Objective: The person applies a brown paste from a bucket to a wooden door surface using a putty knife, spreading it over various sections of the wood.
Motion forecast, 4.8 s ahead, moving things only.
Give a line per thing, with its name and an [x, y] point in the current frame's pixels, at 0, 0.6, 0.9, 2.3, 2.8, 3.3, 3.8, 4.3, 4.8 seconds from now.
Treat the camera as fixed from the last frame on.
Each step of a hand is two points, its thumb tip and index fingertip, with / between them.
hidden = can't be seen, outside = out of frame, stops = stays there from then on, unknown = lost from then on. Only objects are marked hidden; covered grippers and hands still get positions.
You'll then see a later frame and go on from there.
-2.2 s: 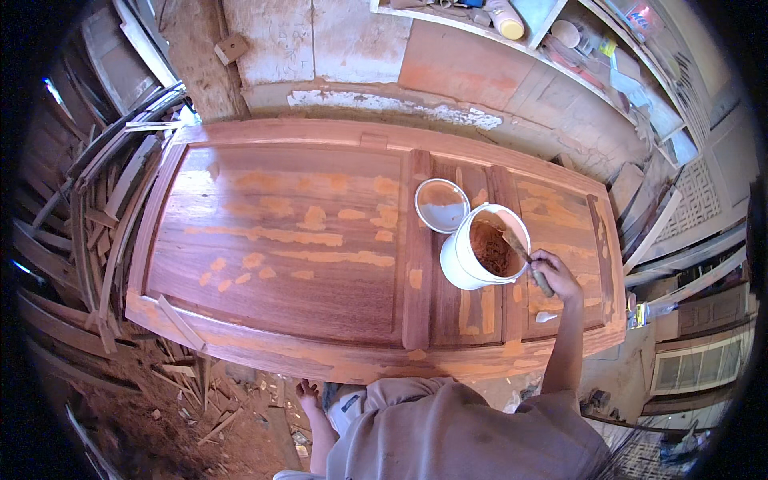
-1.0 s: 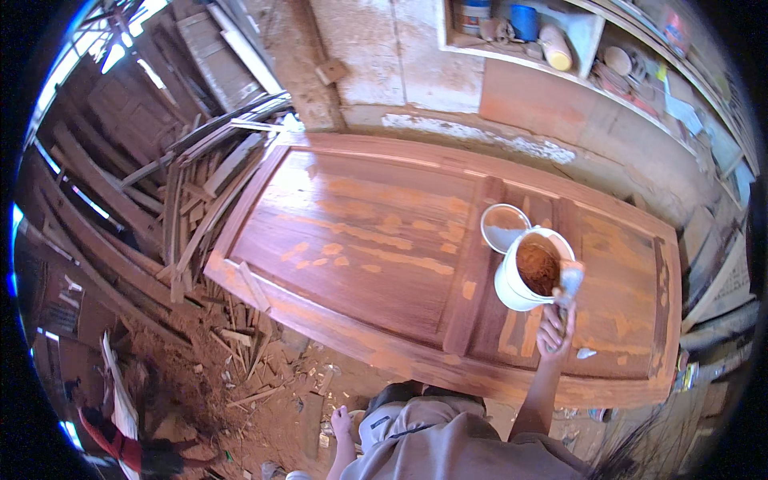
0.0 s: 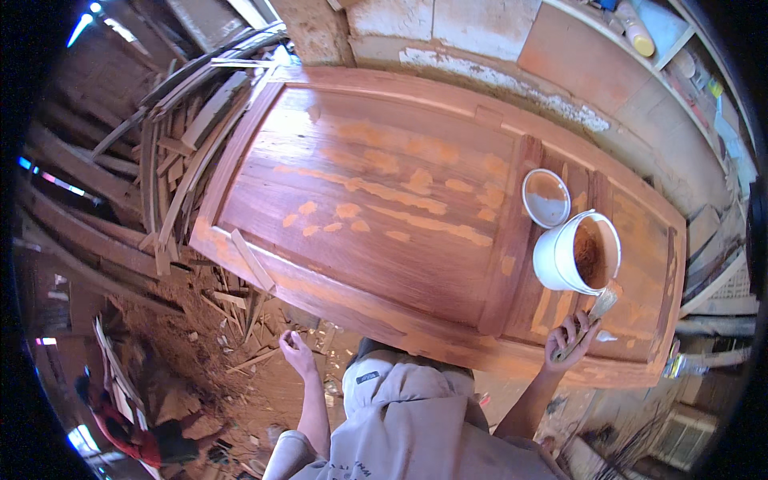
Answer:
metal putty knife: [593, 318] [505, 300] [487, 306] [481, 205] [487, 202] [488, 204] [484, 203] [487, 228] [478, 238]
left hand: [291, 334]/[289, 334] [245, 263]/[234, 272] [240, 269]/[231, 276] [236, 276]/[228, 282] [238, 271]/[231, 277] stops
right hand: [596, 323]/[586, 321] [516, 308]/[493, 311] [499, 315]/[476, 312] [480, 216]/[483, 202] [491, 209]/[488, 198] [496, 218]/[496, 204] [490, 211]/[489, 199] [486, 232]/[488, 226] [486, 234]/[491, 225]

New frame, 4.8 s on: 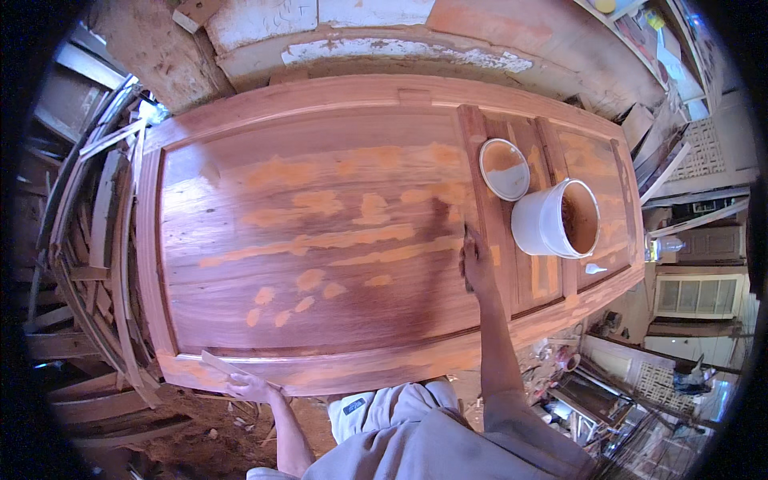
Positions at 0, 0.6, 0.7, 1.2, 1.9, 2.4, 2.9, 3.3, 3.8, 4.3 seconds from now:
metal putty knife: [467, 244] [465, 177] [460, 188] [472, 172] [470, 183] [477, 162] [465, 148] [475, 187] [455, 322] [465, 339]
short flat wooden strip: [226, 366] [226, 366] [226, 366] [226, 366] [226, 366] [226, 366] [226, 366] [226, 366] [226, 366] [243, 365]
left hand: [235, 370]/[230, 379] [240, 368]/[231, 378] [239, 371]/[231, 380] [242, 373]/[233, 382] [244, 372]/[234, 382] [245, 373]/[235, 382] [244, 373]/[233, 382] [246, 371]/[235, 379] [246, 365]/[237, 374] [280, 367]/[259, 371]
right hand: [476, 238]/[475, 224] [462, 187]/[464, 173] [464, 191]/[462, 175] [467, 172]/[466, 177] [469, 188]/[469, 178] [474, 163]/[473, 165] [466, 149]/[464, 148] [468, 191]/[471, 192] [462, 309]/[440, 307] [475, 330]/[453, 331]

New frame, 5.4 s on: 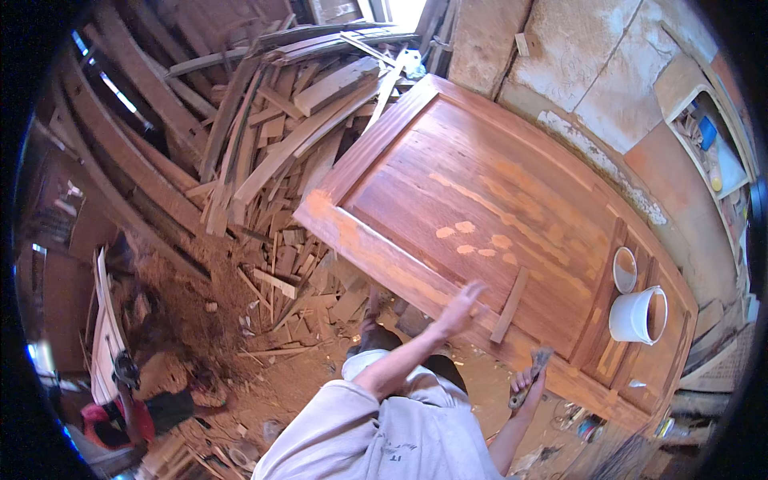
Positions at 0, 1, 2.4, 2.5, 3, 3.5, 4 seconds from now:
metal putty knife: [532, 374] [411, 203] [434, 213] [432, 209] [418, 208] [433, 213] [416, 218]
left hand: [484, 306]/[482, 285] [341, 168]/[334, 175] stops
right hand: [546, 366]/[534, 353] [404, 208]/[421, 200] [432, 212]/[435, 211] [428, 210]/[435, 208] [415, 214]/[421, 206] [430, 213]/[435, 211] [412, 223]/[420, 212]

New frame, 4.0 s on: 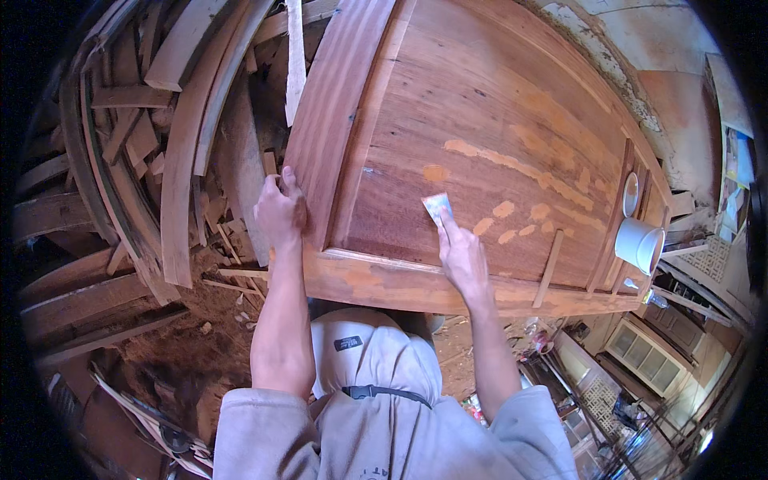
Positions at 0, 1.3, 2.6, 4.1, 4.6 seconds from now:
metal putty knife: [442, 217] [380, 174] [406, 180] [430, 181] [422, 167]
right hand: [440, 227]/[443, 203] [372, 185]/[388, 159] [407, 194]/[410, 168] [423, 194]/[435, 169] [427, 176]/[422, 161]

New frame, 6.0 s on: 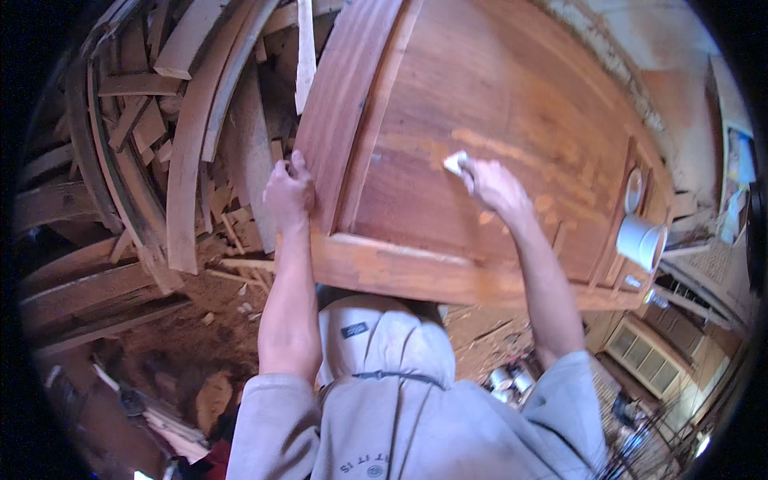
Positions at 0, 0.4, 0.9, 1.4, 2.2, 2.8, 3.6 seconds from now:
metal putty knife: [462, 168] [422, 164] [400, 150] [413, 138] [398, 152] [411, 139] [410, 137]
right hand: [461, 172]/[462, 166] [427, 174]/[428, 149] [416, 163]/[400, 138] [443, 155]/[410, 129] [394, 162]/[398, 146] [433, 154]/[409, 129] [434, 154]/[402, 133]

